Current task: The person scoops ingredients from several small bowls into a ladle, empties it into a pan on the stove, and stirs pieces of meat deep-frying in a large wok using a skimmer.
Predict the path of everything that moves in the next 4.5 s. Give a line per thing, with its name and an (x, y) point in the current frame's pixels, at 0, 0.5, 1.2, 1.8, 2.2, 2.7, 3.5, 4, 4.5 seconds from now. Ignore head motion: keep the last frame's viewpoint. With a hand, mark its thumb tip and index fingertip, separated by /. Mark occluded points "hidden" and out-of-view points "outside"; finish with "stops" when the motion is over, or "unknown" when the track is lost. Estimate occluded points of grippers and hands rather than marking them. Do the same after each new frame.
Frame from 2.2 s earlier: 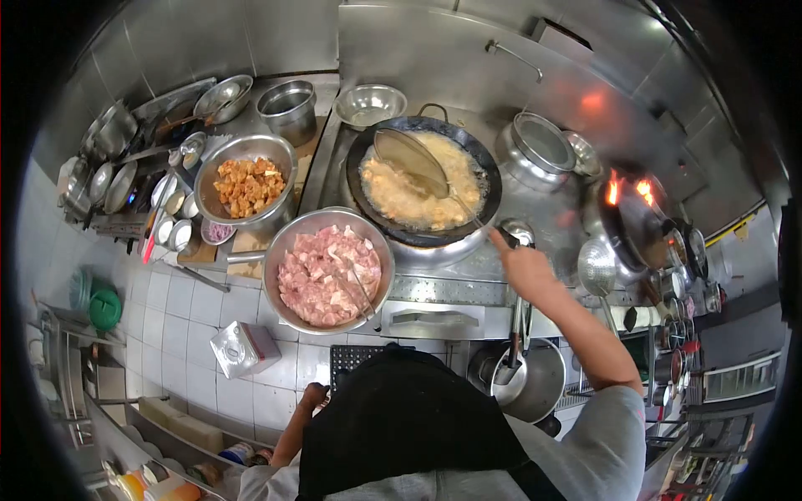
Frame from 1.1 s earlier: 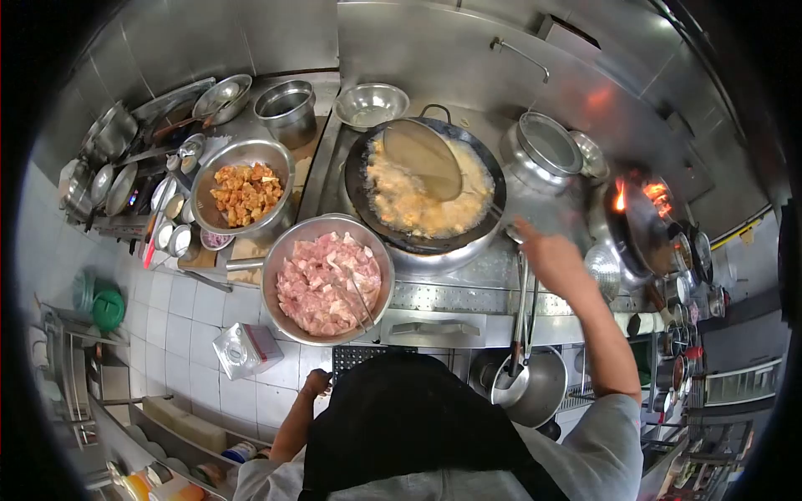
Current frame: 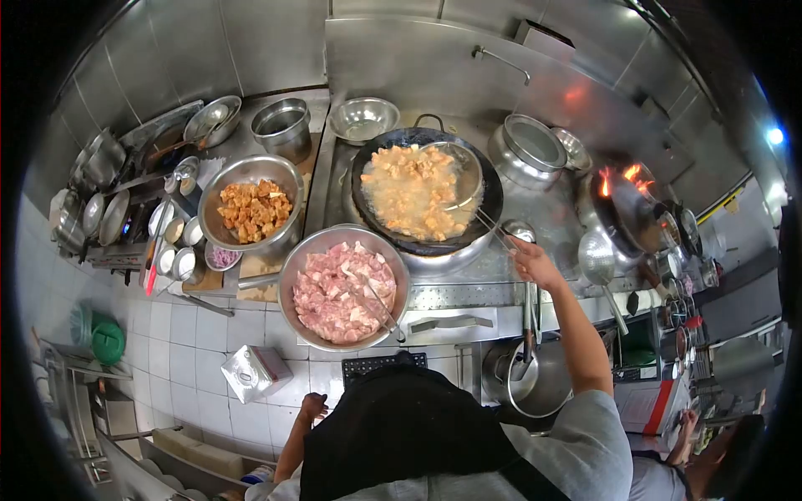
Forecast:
long-handled wire mesh skimmer: (451, 177) (459, 164) (436, 168) (458, 179) (459, 178) (442, 152) (475, 146) (468, 193) (466, 178)
right hand: (513, 254)/(509, 238) (536, 251)/(537, 231) (509, 259)/(503, 232) (511, 255)/(510, 234) (524, 263)/(522, 244) (537, 247)/(530, 221) (561, 225)/(555, 201) (507, 269)/(506, 253) (525, 264)/(525, 245)

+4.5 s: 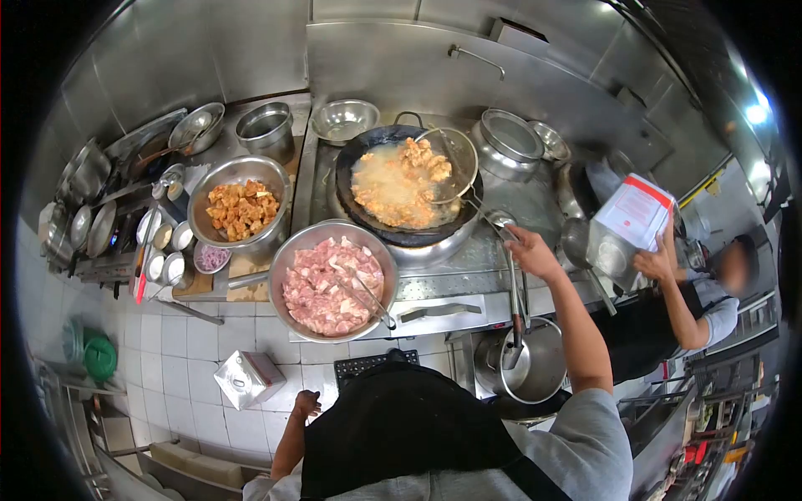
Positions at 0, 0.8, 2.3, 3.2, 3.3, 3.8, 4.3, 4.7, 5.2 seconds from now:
long-handled wire mesh skimmer: (446, 167) (415, 144) (411, 191) (462, 157) (454, 166) (448, 184) (444, 156) (425, 129) (432, 143)
left hand: (323, 395)/(319, 398) (324, 401)/(322, 403) (323, 408)/(320, 409) (319, 397)/(317, 409) (319, 400)/(319, 412) (320, 418)/(317, 412) (318, 395)/(314, 395) (322, 410)/(318, 405) (321, 414)/(314, 411)
right hand: (508, 245)/(507, 227) (523, 228)/(514, 201) (535, 220)/(512, 206) (541, 218)/(535, 203) (528, 229)/(522, 218) (515, 250)/(511, 238) (533, 236)/(530, 218) (511, 212)/(503, 191) (534, 193)/(523, 180)

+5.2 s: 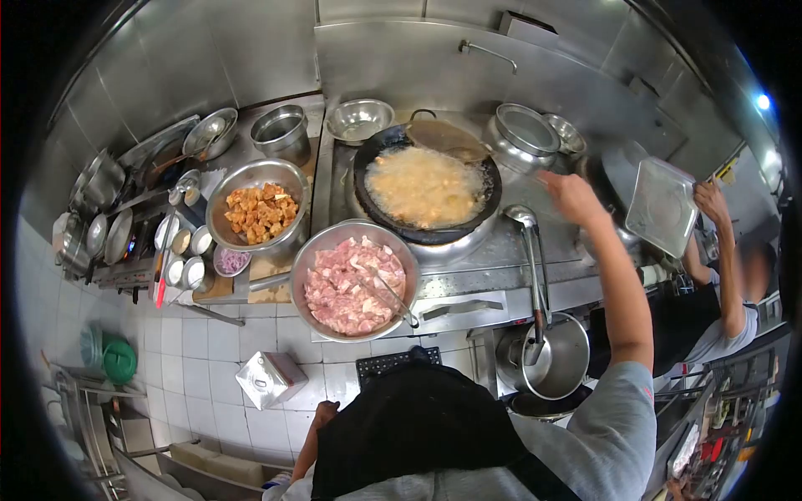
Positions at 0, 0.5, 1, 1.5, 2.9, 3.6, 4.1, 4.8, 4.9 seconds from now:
long-handled wire mesh skimmer: (449, 140) (467, 177) (449, 178) (460, 165) (435, 153) (479, 134) (452, 158) (430, 165) (432, 169)
left hand: (344, 413)/(336, 410) (348, 403)/(340, 403) (346, 412)/(337, 408) (348, 413)/(341, 408) (333, 399)/(329, 402) (328, 404)/(325, 407) (330, 414)/(323, 407) (349, 401)/(346, 404) (350, 404)/(348, 409)
right hand: (552, 188)/(541, 175) (536, 235)/(530, 229) (506, 242)/(503, 237) (531, 244)/(525, 230) (527, 251)/(522, 231) (549, 236)/(549, 223) (532, 245)/(528, 228) (504, 255)/(500, 229) (504, 262)/(504, 235)

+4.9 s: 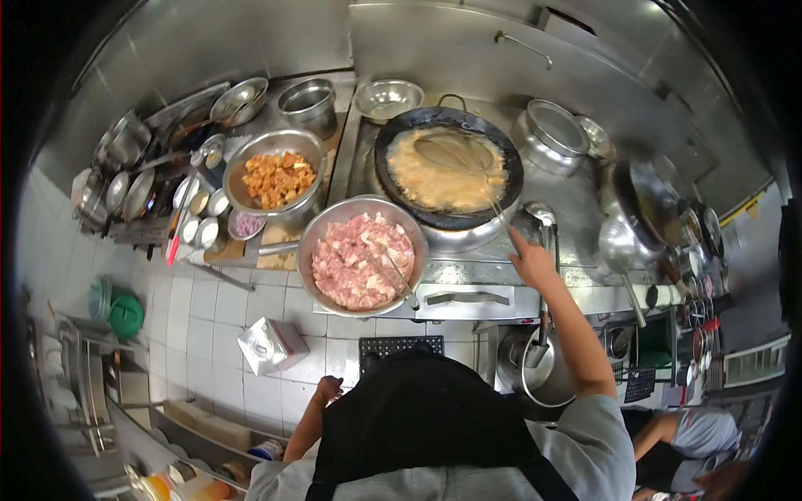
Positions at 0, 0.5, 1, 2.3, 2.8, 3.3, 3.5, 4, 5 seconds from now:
long-handled wire mesh skimmer: (455, 154) (455, 153) (455, 153) (455, 152) (480, 167) (519, 125) (508, 153) (469, 188) (470, 162)
left hand: (344, 380)/(341, 385) (352, 384)/(348, 387) (353, 377)/(350, 385) (322, 369)/(318, 373) (331, 386)/(328, 382) (344, 379)/(340, 371) (346, 380)/(340, 379) (344, 382)/(339, 379) (344, 387)/(338, 384)
right hand: (514, 256)/(518, 228) (505, 380)/(500, 377) (498, 368)/(494, 369) (523, 271)/(533, 259) (521, 238)/(522, 225) (586, 203)/(579, 185) (575, 220)/(565, 205) (539, 234)/(533, 229) (530, 249)/(536, 240)

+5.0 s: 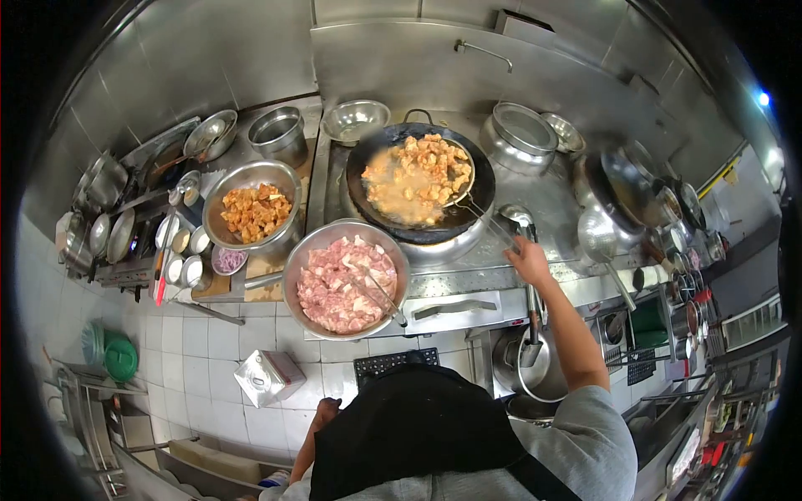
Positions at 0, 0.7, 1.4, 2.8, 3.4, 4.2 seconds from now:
long-handled wire mesh skimmer: (441, 174) (457, 144) (481, 132) (436, 194) (438, 174) (442, 175)
right hand: (509, 253)/(514, 243) (541, 228)/(548, 218) (563, 201)/(556, 178) (500, 244)/(496, 229) (505, 259)/(501, 244) (506, 235)/(501, 240)

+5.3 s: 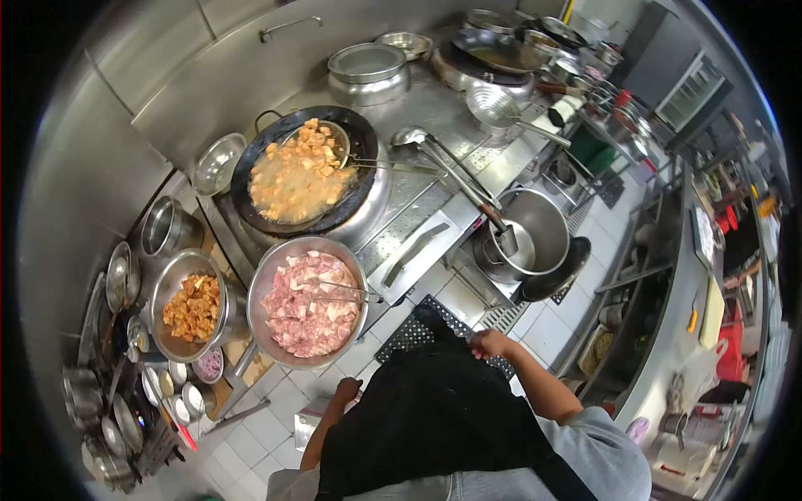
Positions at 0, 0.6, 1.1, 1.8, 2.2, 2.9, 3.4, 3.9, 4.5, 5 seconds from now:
long-handled wire mesh skimmer: (316, 148) (316, 148) (309, 151) (322, 128) (305, 102) (328, 89) (336, 146) (312, 159) (315, 155) (313, 124)
left hand: (364, 383)/(360, 389) (365, 393)/(362, 391) (366, 405)/(361, 401) (362, 403)/(359, 399) (359, 410)/(357, 406) (357, 404)/(354, 400) (375, 409)/(372, 407) (386, 394)/(383, 394) (387, 398)/(386, 400) (381, 404)/(375, 403)
right hand: (471, 339)/(470, 344) (448, 166)/(459, 152) (383, 183)/(392, 188) (411, 159)/(418, 152) (419, 150)/(417, 146) (425, 130)/(420, 121) (410, 167)/(418, 170) (395, 167)/(392, 168) (415, 168)/(406, 167) (417, 168)/(405, 155)

